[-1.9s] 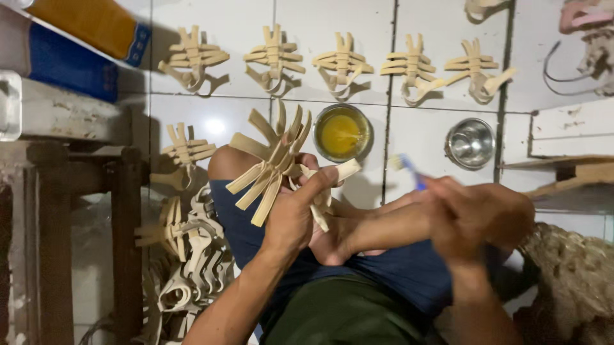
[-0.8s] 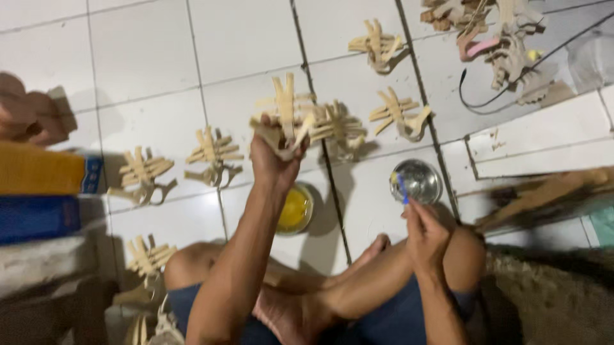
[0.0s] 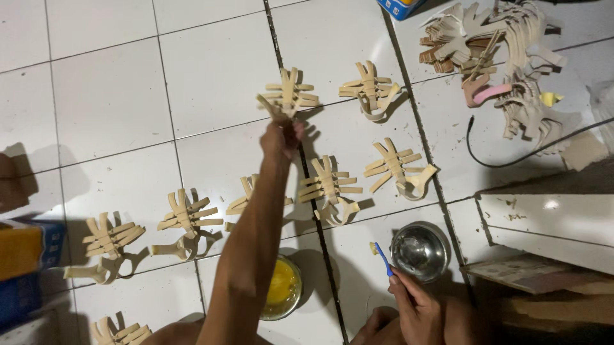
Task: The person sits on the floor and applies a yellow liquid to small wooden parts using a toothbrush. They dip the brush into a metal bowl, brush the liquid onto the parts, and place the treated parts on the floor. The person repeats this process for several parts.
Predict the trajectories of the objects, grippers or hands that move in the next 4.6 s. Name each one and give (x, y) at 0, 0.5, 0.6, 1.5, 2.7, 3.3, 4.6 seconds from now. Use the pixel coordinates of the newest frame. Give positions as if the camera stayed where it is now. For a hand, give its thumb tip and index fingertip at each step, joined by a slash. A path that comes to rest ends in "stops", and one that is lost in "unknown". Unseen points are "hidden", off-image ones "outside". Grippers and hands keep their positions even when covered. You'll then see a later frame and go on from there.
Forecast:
blue toothbrush: (385, 261) (383, 260) (383, 259) (319, 290) outside outside outside
beige woven strap piece: (287, 98) (297, 102) (300, 109) stops
left hand: (284, 110)/(293, 110) (301, 112)/(311, 115) (290, 125)/(300, 125) outside outside outside outside
right hand: (392, 282)/(392, 268) (391, 281)/(392, 267) (391, 281)/(391, 266) (319, 293)/(315, 290) outside outside outside

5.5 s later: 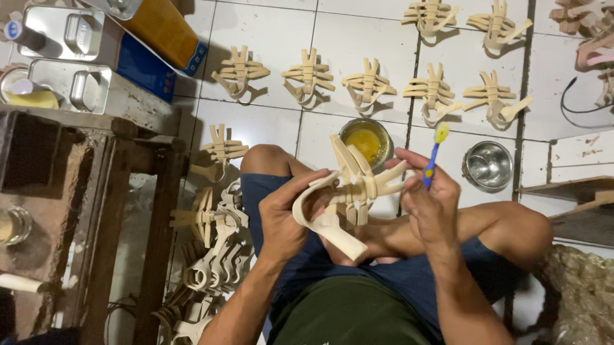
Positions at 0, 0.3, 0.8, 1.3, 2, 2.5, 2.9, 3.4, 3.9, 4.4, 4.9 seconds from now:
blue toothbrush: (433, 160) (440, 171) (430, 177) (417, 180) (392, 204) (414, 191) (412, 183) (394, 178) (413, 186) (421, 169) (370, 151)
beige woven strap piece: (345, 195) (352, 199) (359, 210) (352, 201) (356, 233) (353, 204) (356, 206) (360, 212) (350, 240) (345, 197) (302, 185)
left hand: (327, 201)/(324, 174) (335, 197)/(330, 172) (351, 224)/(367, 216) (345, 207)/(347, 203) (356, 236)/(366, 228) (346, 210)/(348, 199) (347, 209)/(350, 198) (362, 215)/(363, 207) (351, 216)/(365, 225) (330, 199)/(326, 185) (287, 182)/(284, 167)
right hand: (403, 174)/(400, 155) (394, 189)/(395, 183) (397, 191)/(392, 193) (387, 203)/(383, 198) (374, 224)/(377, 214) (383, 202)/(382, 198) (386, 198)/(382, 196) (380, 197)/(379, 204) (384, 205)/(386, 196) (388, 186)/(390, 179) (374, 152)/(374, 153)

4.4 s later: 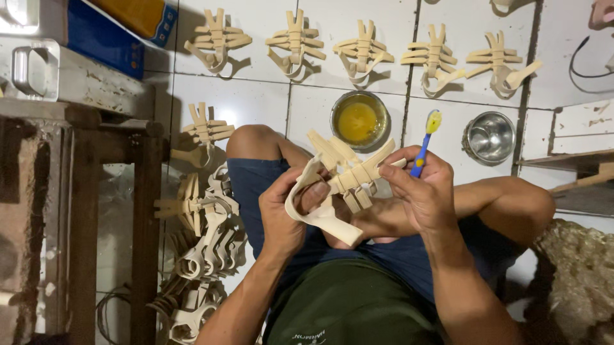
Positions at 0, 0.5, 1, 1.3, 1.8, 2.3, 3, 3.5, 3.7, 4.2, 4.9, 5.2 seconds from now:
blue toothbrush: (423, 150) (366, 127) (444, 145) (408, 143) (382, 166) (383, 181) (390, 178) (374, 127) (372, 125) (455, 163) (420, 173) (415, 188)
beige woven strap piece: (341, 184) (293, 172) (336, 194) (349, 226) (359, 230) (342, 224) (339, 224) (309, 180) (295, 178) (358, 221) (356, 228) (349, 233)
left hand: (324, 187)/(319, 171) (277, 170)/(273, 153) (327, 159)/(335, 147) (355, 186)/(363, 175) (364, 189)/(358, 189) (335, 175)/(343, 175) (336, 181)/(343, 172) (310, 189)/(302, 167) (275, 172)/(282, 153) (352, 242)/(375, 205) (353, 238)/(377, 210) (349, 241)/(377, 214)
right hand: (387, 170)/(389, 163) (370, 128)/(370, 129) (456, 159)/(445, 155) (396, 165)/(386, 160) (356, 195)/(366, 183) (400, 194)/(387, 172) (406, 193)/(396, 178) (382, 131)/(378, 125) (376, 128)/(374, 127) (444, 176)/(441, 166) (389, 195)/(389, 193) (427, 197)/(421, 175)

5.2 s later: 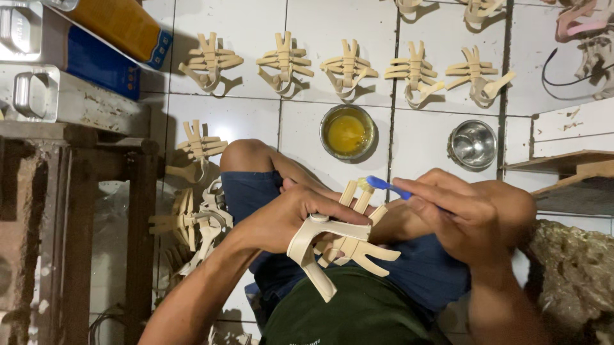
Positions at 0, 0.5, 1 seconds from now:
blue toothbrush: (398, 192) (390, 174) (404, 187)
left hand: (338, 245)/(364, 219) (327, 250)/(366, 231) (328, 244)/(358, 216)
right hand: (410, 200)/(404, 180) (403, 186)/(394, 177) (419, 195)/(410, 177)

